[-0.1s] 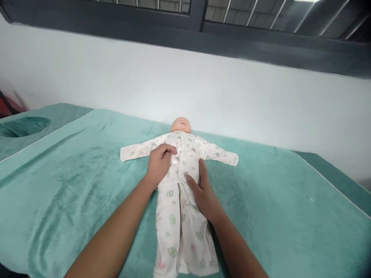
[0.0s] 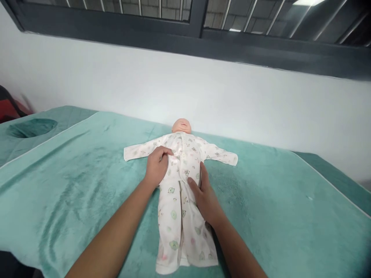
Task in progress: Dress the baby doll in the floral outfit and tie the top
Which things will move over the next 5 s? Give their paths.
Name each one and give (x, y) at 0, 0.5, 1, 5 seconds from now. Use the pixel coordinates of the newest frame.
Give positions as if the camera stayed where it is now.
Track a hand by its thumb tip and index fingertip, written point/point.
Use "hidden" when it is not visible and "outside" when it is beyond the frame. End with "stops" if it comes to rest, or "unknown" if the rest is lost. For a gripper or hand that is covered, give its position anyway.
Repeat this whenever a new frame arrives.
floral baby top: (183, 158) (189, 163) stops
left hand: (163, 157)/(171, 156) (138, 156)/(137, 145) (128, 150)/(132, 139) (138, 234)/(127, 186)
right hand: (191, 178)/(202, 162) (209, 163)/(212, 151) (226, 154)/(225, 147) unknown

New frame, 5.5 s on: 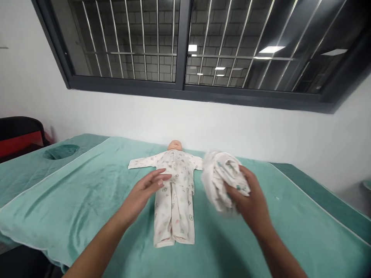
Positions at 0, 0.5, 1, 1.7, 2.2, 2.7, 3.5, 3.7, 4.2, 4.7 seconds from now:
white printed cloth garment: (224, 181) (246, 206) stops
floral baby top: (176, 168) (174, 167) (170, 164) (170, 164) (170, 162) stops
left hand: (162, 179)/(165, 170) (172, 153)/(175, 150) (168, 152)/(176, 149) (170, 154)/(176, 153) (170, 157)/(177, 155) (171, 157)/(177, 155) (173, 160)/(177, 161) stops
right hand: (227, 185)/(233, 168) (213, 172)/(215, 166) (175, 150)/(178, 154) (184, 151)/(184, 156) (175, 158)/(179, 162) (179, 155)/(180, 159) (179, 155)/(182, 158) (174, 166)/(179, 168) (178, 165)/(180, 167) (178, 161)/(178, 165)

